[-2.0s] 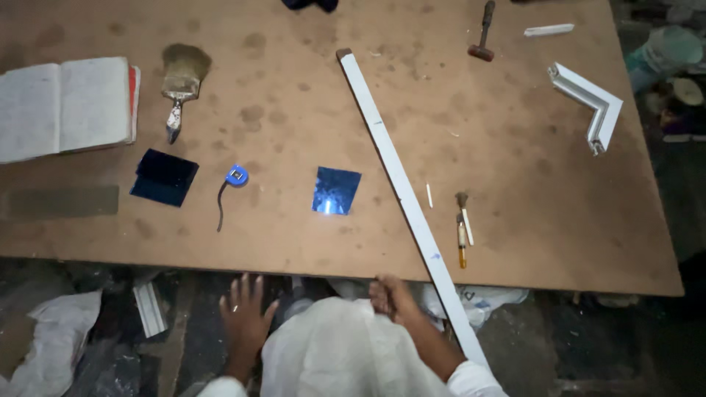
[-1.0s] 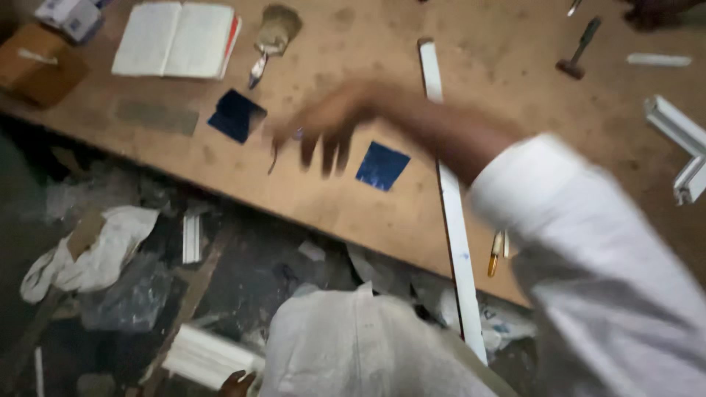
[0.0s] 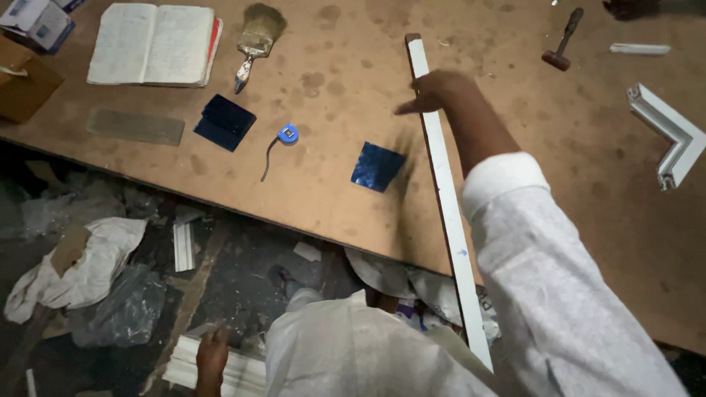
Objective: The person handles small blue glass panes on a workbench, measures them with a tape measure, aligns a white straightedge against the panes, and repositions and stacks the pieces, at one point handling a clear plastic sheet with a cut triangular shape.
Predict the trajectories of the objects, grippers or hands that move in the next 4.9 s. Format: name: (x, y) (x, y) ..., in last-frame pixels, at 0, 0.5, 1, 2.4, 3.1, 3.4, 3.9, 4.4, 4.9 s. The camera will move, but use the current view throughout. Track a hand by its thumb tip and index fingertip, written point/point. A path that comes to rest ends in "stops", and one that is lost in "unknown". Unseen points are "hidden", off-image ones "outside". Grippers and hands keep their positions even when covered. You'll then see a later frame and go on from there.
long white straightedge: (447, 198) (447, 198) (447, 198) (447, 198) (447, 198) (447, 198) (447, 198) (444, 198) (444, 221)
left hand: (237, 321)/(225, 321) (267, 343)/(257, 335) (278, 296)/(274, 292) (277, 212)/(272, 206) (288, 149)/(293, 134) (310, 183)/(314, 165) (367, 226)/(364, 191) (364, 242)/(356, 213) (355, 230)/(353, 194)
right hand: (386, 105)/(404, 86) (369, 217)/(369, 194) (376, 267)/(377, 260) (397, 242)/(395, 242) (365, 259)/(360, 258) (376, 254)/(373, 255) (421, 267)/(418, 269) (435, 264)/(457, 254) (435, 266)/(451, 261)

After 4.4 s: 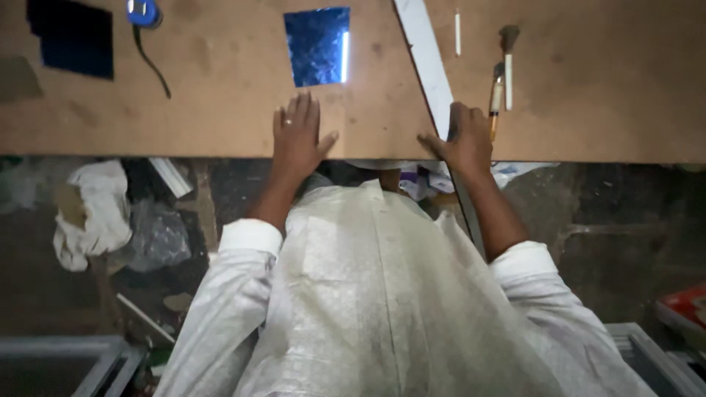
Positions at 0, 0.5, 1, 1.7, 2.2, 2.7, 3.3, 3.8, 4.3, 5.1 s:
shiny blue glass pane: (318, 46) (318, 46) (315, 42) (301, 32) (308, 35) (303, 36) (304, 33) (302, 33) (299, 31) (303, 34)
long white straightedge: (424, 50) (427, 86) (389, 59) (312, 57) (318, 48) (320, 46) (321, 43) (319, 43) (317, 41) (322, 46)
left hand: (334, 136)/(312, 100) (317, 124)/(298, 74) (333, 87)/(317, 32) (304, 67)/(270, 24) (328, 77)/(305, 34) (329, 77)/(302, 30) (327, 78)/(299, 28) (327, 77)/(299, 27) (327, 78)/(301, 32) (327, 84)/(302, 30)
right hand: (427, 140)/(454, 120) (428, 143)/(448, 129) (418, 210)/(438, 187) (350, 145)/(366, 119) (350, 134)/(366, 114) (351, 135)/(370, 124) (351, 138)/(369, 117) (352, 139)/(372, 124) (350, 136)/(368, 118) (349, 135)/(365, 107)

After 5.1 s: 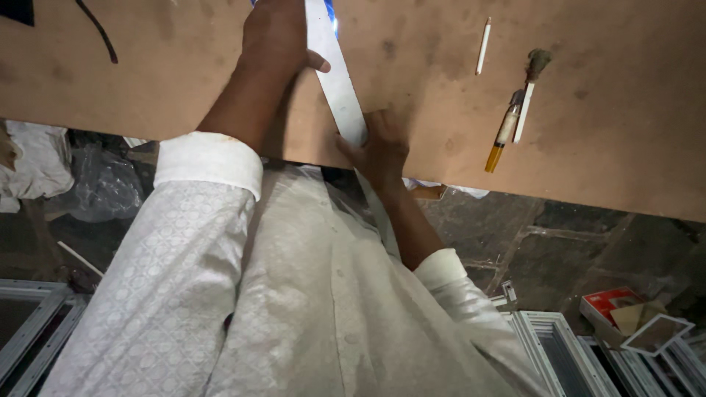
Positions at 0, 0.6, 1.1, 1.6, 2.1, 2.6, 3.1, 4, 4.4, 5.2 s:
shiny blue glass pane: (300, 11) (301, 13) (300, 12) (301, 14) (331, 24) (329, 11) (305, 4) (302, 7) (304, 6) (296, 3)
long white straightedge: (323, 39) (324, 43) (324, 43) (324, 44) (325, 52) (325, 49) (333, 56) (337, 58) (339, 58) (329, 54)
small white-handled swab brush: (528, 95) (528, 95) (528, 95) (528, 95) (528, 95) (532, 93) (408, 40) hidden hidden hidden
left hand: (321, 69)/outside (321, 69)/outside (321, 70)/(299, 0) (321, 69)/(298, 3) (321, 74)/(301, 24) (327, 73)/outside (330, 73)/outside (335, 81)/outside (336, 83)/outside (327, 77)/outside
right hand: (338, 137)/(362, 109) (339, 136)/(362, 121) (341, 137)/(363, 121) (338, 137)/(362, 125) (479, 85)/(485, 86) (529, 89)/(543, 93) (416, 51)/(408, 34) outside outside unknown

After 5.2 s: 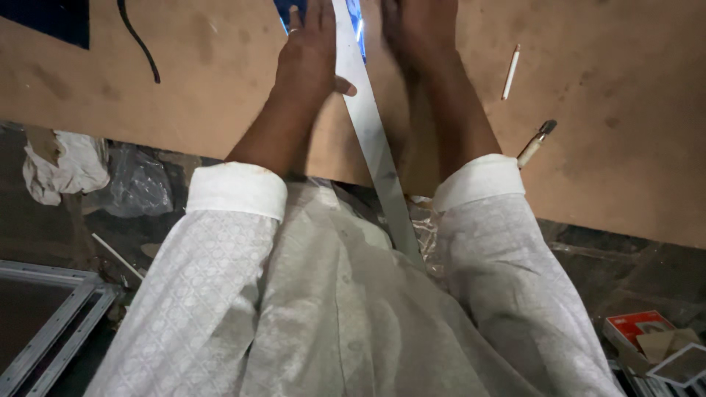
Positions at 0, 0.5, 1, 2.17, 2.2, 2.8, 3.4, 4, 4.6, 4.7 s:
shiny blue glass pane: (322, 24) (322, 21) (336, 32) (350, 35) (351, 35) (328, 16) (329, 9) (330, 12) stops
long white straightedge: (352, 73) (349, 70) (336, 72) (342, 63) (344, 63) (354, 75) (354, 45) (356, 61) stops
small white-handled swab brush: hidden (410, 69) (509, 99) (544, 108) stops
glass cutter with amber handle: (529, 151) (529, 151) hidden (514, 192) (508, 175) (476, 143) (472, 140) (458, 76) outside outside
left hand: (349, 95)/outside (344, 93)/outside (331, 92)/(310, 13) (340, 86)/(323, 36) (339, 87)/(322, 40) (358, 81)/outside (356, 79)/outside (358, 86)/outside (360, 95)/outside (360, 95)/outside

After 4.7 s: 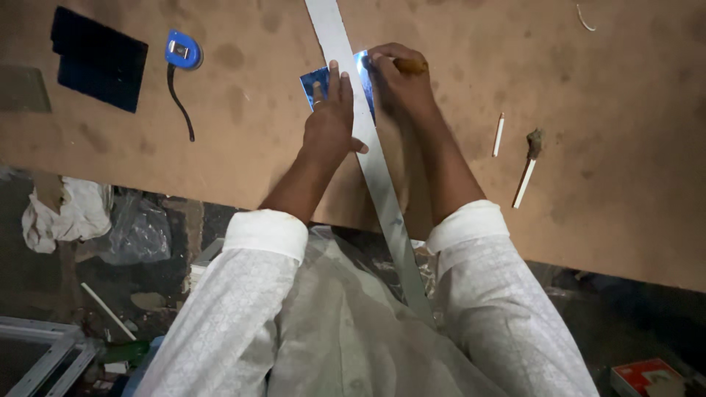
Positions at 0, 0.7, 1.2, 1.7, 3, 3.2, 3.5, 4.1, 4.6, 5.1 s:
shiny blue glass pane: (339, 92) (335, 95) (334, 90) (340, 92) (338, 93) (341, 103) (323, 138) (290, 145) (276, 171) (279, 191)
long white straightedge: (364, 130) (364, 131) (363, 137) (367, 143) (371, 129) (431, 167) (459, 170) (419, 272) stops
glass cutter with amber handle: (397, 63) (377, 54) (377, 80) (399, 142) (569, 198) (569, 198) (569, 198) (579, 187) (545, 214) (357, 279)
left hand: (364, 155)/(343, 74) (365, 154)/(342, 71) (364, 152)/(343, 72) (365, 151)/(340, 70) (362, 138)/(333, 82) (353, 151)/(330, 93) (327, 193)/(315, 143) (290, 170)/(218, 190) (264, 187)/(232, 196) (255, 198)/(251, 201)
right hand: (377, 57)/(368, 58) (359, 49)/(354, 48) (365, 73)/(362, 74) (388, 135)/(381, 133) (387, 176)/(405, 170) (427, 227)/(449, 220) (442, 206)/(466, 206) (555, 179)/(580, 175) (527, 215)/(532, 197) (361, 284)/(363, 266)

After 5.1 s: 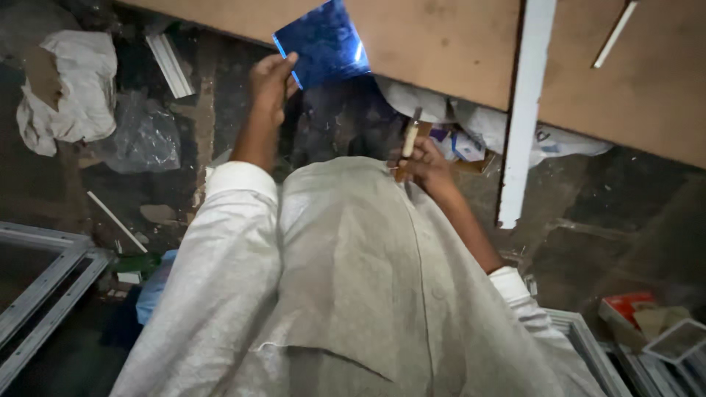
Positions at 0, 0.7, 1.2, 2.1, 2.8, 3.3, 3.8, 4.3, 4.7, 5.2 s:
shiny blue glass pane: (323, 44) (330, 48) (319, 45) (316, 55) (320, 55) (320, 57) (335, 59) (365, 66) (370, 85) (360, 62)
glass cutter with amber handle: (409, 143) (369, 149) (358, 132) (342, 111) (351, 111) (352, 114) (378, 128) (395, 120) (423, 121) (366, 132)
left hand: (297, 50)/(291, 55) (337, 82)/(335, 82) (325, 79)/(320, 77) (321, 76)/(319, 81) (322, 75)/(320, 78) (322, 73)/(320, 76) (324, 83)/(322, 85) (344, 86)/(342, 87) (340, 88)/(338, 86) (341, 82)/(340, 80)
right hand: (404, 163)/(407, 145) (367, 159)/(368, 150) (346, 134)/(348, 132) (333, 120)/(334, 119) (339, 118)/(339, 117) (345, 121)/(345, 126) (370, 139)/(372, 136) (391, 123)/(391, 129) (415, 124)/(411, 132) (362, 139)/(363, 145)

